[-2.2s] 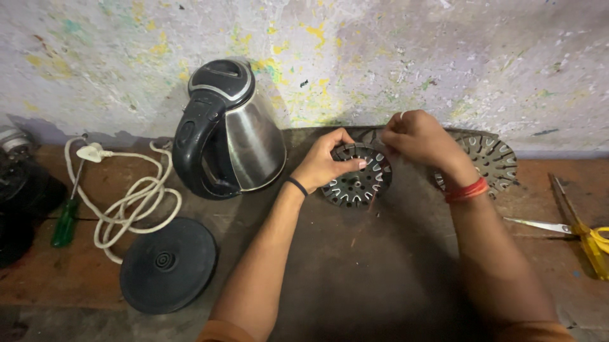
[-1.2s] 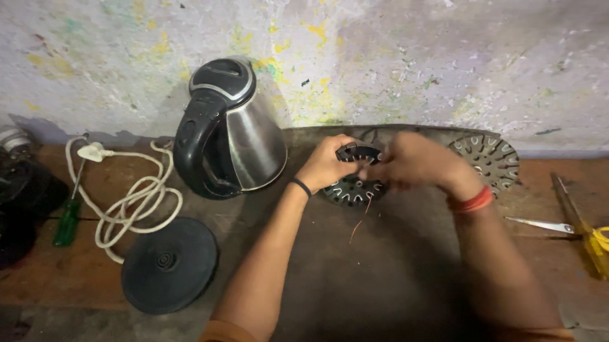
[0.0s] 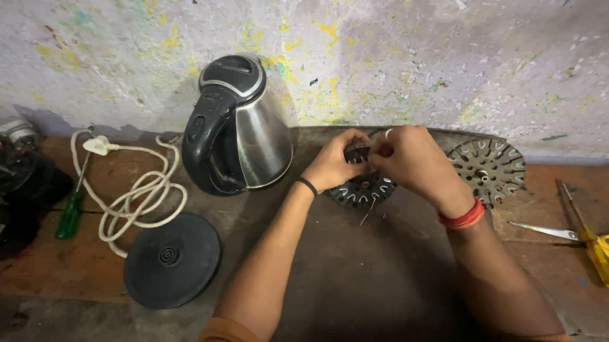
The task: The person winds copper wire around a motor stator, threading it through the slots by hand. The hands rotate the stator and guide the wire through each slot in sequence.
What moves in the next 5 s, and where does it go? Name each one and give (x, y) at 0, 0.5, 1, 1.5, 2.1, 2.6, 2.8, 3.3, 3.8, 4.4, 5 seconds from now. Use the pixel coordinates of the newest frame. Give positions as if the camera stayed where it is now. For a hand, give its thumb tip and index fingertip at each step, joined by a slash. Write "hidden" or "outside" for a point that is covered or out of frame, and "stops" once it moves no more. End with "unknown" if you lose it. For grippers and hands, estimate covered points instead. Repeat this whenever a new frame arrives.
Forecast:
thin copper wire: (368, 211) (385, 220) (385, 246) (354, 206) (343, 243) (346, 245) (346, 244) (351, 242) (387, 223) hidden hidden
left hand: (371, 167)/(367, 144) (357, 157)/(361, 148) (371, 156)/(368, 152) (372, 160)/(373, 148) stops
right hand: (373, 160)/(375, 153) (383, 172)/(381, 171) (385, 201)/(382, 199) (343, 289)/(344, 284) (391, 153)/(380, 144) (379, 161)/(372, 153) (380, 163)/(373, 157) (384, 158)/(382, 147) (375, 183)/(384, 177) (366, 180)/(345, 154) (383, 308)/(314, 231)

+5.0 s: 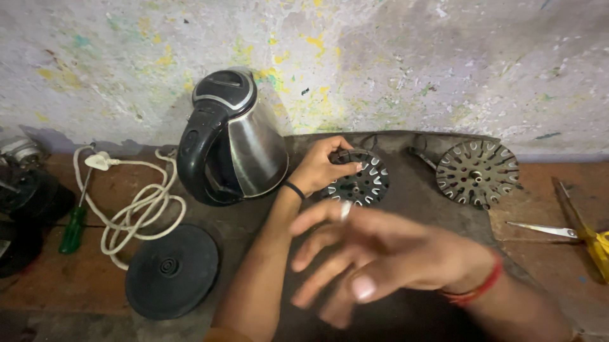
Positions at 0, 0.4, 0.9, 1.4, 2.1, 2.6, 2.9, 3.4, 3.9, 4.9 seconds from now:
thin copper wire: hidden hidden hidden (366, 238) (366, 236) (367, 234) (362, 250) (357, 249) (364, 168) (362, 169)
left hand: (359, 168)/(353, 158) (361, 167)/(352, 159) (363, 171)/(356, 157) (366, 170)/(356, 157) (365, 172)/(355, 158) (365, 174)/(355, 159) (363, 172)/(355, 159) (350, 157)/(362, 150) (350, 157)/(353, 149) (347, 155)/(357, 153)
right hand: (359, 306)/(297, 237) (424, 262)/(398, 199) (397, 166)/(390, 156) (397, 131)/(400, 126) (384, 148)/(386, 140) (373, 148)/(370, 147) (372, 157)/(366, 155) (366, 142)/(368, 144) (363, 171)/(368, 170) (379, 189)/(391, 189)

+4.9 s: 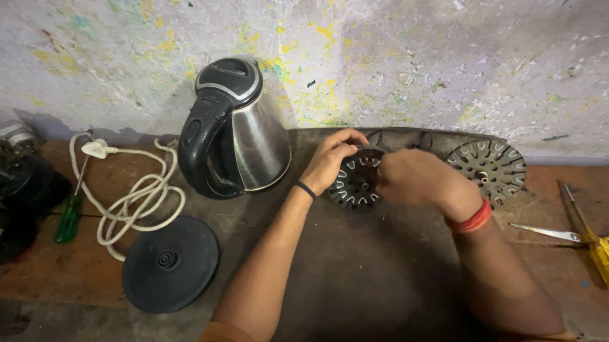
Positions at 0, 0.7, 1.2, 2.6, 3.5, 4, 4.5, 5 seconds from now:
slotted motor stator with white insulation: (363, 178) (366, 176) (361, 177) (361, 176) (360, 175) (359, 178) (331, 190) (326, 188)
thin copper wire: (369, 163) (371, 165) (367, 164) (345, 215) (324, 255) (318, 256) hidden hidden
left hand: (354, 149)/(363, 147) (355, 149)/(365, 146) (352, 150)/(367, 143) (365, 162)/(366, 144) (362, 159)/(367, 149) (356, 164)/(363, 151) (345, 153)/(350, 156) (342, 150)/(343, 152)
right hand: (386, 185)/(398, 185) (364, 208)/(373, 206) (377, 184)/(389, 189) (327, 291)/(329, 291) (379, 162)/(364, 137) (369, 171)/(370, 153) (352, 167)/(345, 162) (358, 188)/(349, 175)

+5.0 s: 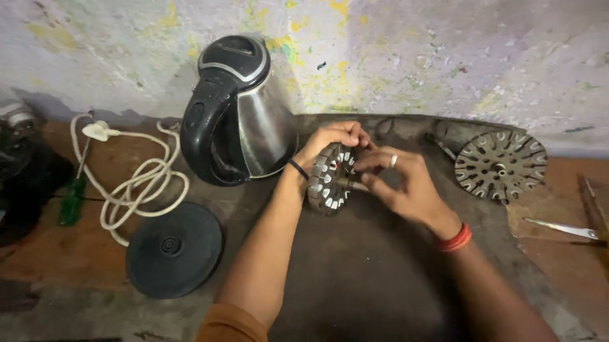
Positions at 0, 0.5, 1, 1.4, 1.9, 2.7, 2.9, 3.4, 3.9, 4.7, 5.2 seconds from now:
slotted motor stator with white insulation: (333, 179) (334, 180) (335, 180) (335, 180) (337, 181) (338, 182) (340, 180) (373, 173) (376, 165) stops
thin copper wire: hidden hidden hidden hidden hidden (314, 217) (317, 216) (317, 228) (341, 235) (459, 227) (420, 197)
left hand: (351, 140)/(352, 142) (353, 139)/(355, 143) (356, 140)/(358, 143) (356, 141)/(359, 144) (362, 144)/(365, 148) (362, 142)/(363, 147) (361, 140)/(361, 145) (366, 131)/(363, 141) (376, 132)/(363, 139) (382, 156)/(376, 134) (383, 159)/(371, 135)
right hand: (367, 179)/(359, 166) (364, 204)/(344, 171) (357, 202)/(346, 165) (358, 201)/(347, 170) (359, 201)/(352, 171) (365, 195)/(356, 166) (365, 194)/(359, 163) (397, 151)/(402, 137) (368, 172)/(385, 174) (452, 141)/(443, 156) (408, 96)/(418, 90)

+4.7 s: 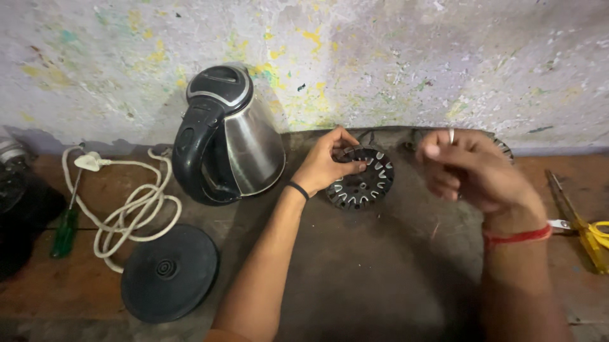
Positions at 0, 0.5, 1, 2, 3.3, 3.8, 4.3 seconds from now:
slotted motor stator with white insulation: (360, 178) (358, 179) (360, 180) (358, 191) (358, 181) stops
thin copper wire: (435, 230) (402, 204) (389, 228) (372, 243) (365, 169) (366, 181) hidden
left hand: (364, 168)/(356, 147) (364, 171)/(352, 149) (369, 173)/(356, 151) (361, 166)/(374, 144) (346, 148)/(343, 158) (347, 147)/(353, 153) (368, 168)/(364, 155)
right hand: (421, 151)/(415, 165) (382, 111)/(391, 105) (366, 116)/(374, 110) (364, 149)/(366, 141) (368, 187)/(368, 181) (380, 209)/(371, 207) (380, 240)/(381, 232)

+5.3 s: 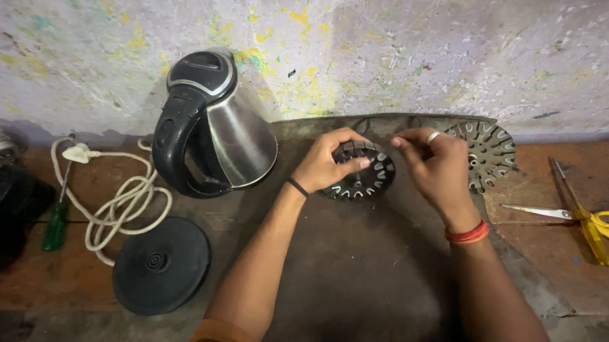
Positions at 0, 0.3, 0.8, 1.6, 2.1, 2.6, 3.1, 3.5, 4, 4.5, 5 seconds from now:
slotted motor stator with white insulation: (359, 171) (364, 175) (373, 181) (363, 178) (363, 176) (364, 177) (365, 174) (365, 176) (367, 175) (366, 175) (362, 173)
thin copper wire: hidden (395, 261) (400, 254) (388, 256) (367, 167) (367, 163) (369, 169) hidden hidden hidden hidden
left hand: (369, 163)/(369, 147) (375, 173)/(375, 156) (379, 190)/(386, 162) (357, 165)/(368, 147) (353, 162)/(379, 132) (356, 160)/(369, 152) (353, 155)/(359, 152) (375, 166)/(371, 154) (376, 170)/(366, 157) (374, 174)/(367, 158) (372, 170)/(365, 153)
right hand: (397, 140)/(400, 136) (393, 143)/(397, 138) (387, 152)/(396, 145) (379, 162)/(378, 153) (377, 167)/(381, 163) (369, 170)/(376, 166) (372, 195)/(373, 193) (366, 210)/(366, 207) (344, 243)/(343, 242) (347, 209)/(366, 209) (398, 174)/(392, 177)

